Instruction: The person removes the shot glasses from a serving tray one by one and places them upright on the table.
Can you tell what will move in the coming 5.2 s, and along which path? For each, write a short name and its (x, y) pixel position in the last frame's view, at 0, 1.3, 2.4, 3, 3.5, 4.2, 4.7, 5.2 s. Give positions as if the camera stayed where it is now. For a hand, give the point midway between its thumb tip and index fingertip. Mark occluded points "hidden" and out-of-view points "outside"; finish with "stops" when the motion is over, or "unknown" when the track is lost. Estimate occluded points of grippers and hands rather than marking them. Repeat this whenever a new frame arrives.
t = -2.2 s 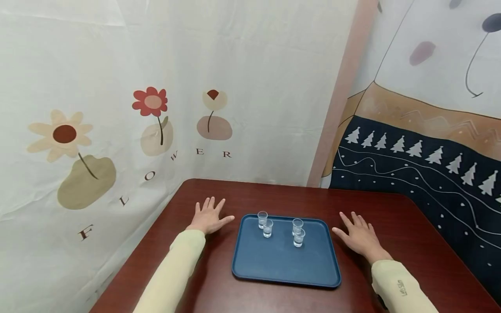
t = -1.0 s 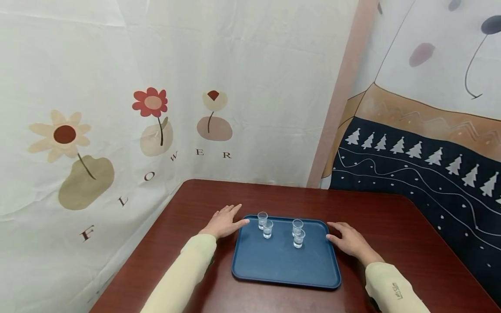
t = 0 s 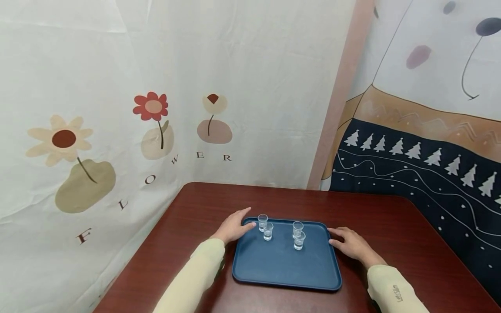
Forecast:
clear shot glass: (262, 223) (263, 222) (255, 215) (237, 205) (228, 206) (228, 209) stops
left hand: (246, 217) (257, 223) (249, 215) (230, 205) (221, 205) (219, 209) (218, 197) (228, 192)

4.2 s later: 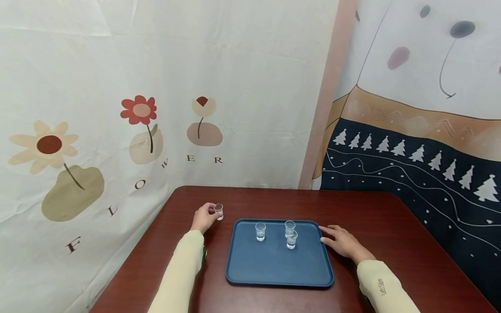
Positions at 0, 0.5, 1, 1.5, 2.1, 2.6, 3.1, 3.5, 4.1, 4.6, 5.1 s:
clear shot glass: (261, 231) (261, 231) (261, 231) (261, 231) (261, 231) (261, 231) (261, 231) (261, 231) (259, 231) (251, 220) (229, 205)
left hand: (211, 212) (209, 199) (220, 194) (231, 202) (239, 212) (247, 221) (250, 228) (255, 231) (253, 231) (244, 220) (222, 204)

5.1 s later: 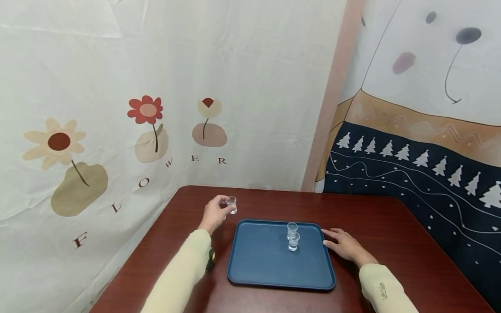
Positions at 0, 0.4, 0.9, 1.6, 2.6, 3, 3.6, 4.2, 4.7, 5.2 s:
clear shot glass: (232, 205) (211, 202) (214, 214) (216, 219) stops
left hand: (225, 204) (204, 201) (207, 213) (209, 218) (215, 194) (232, 193) (256, 199) (271, 214) (277, 228) (284, 239)

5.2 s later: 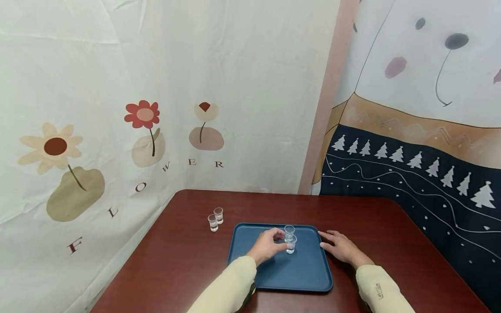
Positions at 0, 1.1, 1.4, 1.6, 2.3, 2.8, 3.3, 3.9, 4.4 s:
clear shot glass: (290, 245) (287, 244) (270, 229) (259, 217) (234, 200) (216, 196) (202, 206) (207, 224) (208, 228)
left hand: (281, 242) (281, 244) (265, 228) (253, 217) (229, 199) (209, 193) (195, 203) (199, 222) (201, 227)

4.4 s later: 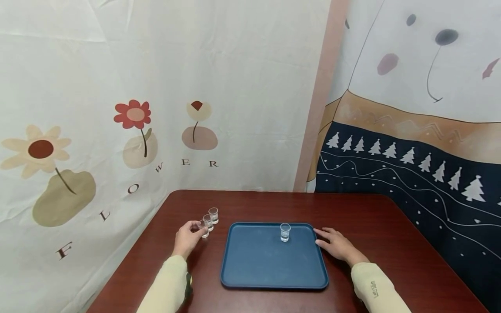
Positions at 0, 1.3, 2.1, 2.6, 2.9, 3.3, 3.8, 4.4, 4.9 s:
clear shot glass: (285, 232) (285, 232) (285, 232) (285, 232) (285, 232) (285, 232) (284, 233) (273, 223) (260, 217)
left hand: (196, 228) (223, 201) (259, 214) (273, 225) (277, 229) (280, 232) (278, 232) (267, 223) (254, 216)

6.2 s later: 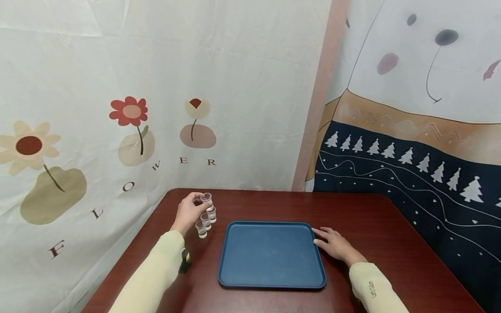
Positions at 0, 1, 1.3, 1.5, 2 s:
clear shot glass: (207, 202) (191, 229) (195, 235) (196, 239) (197, 240)
left hand: (200, 200) (185, 228) (188, 235) (189, 238) (190, 239)

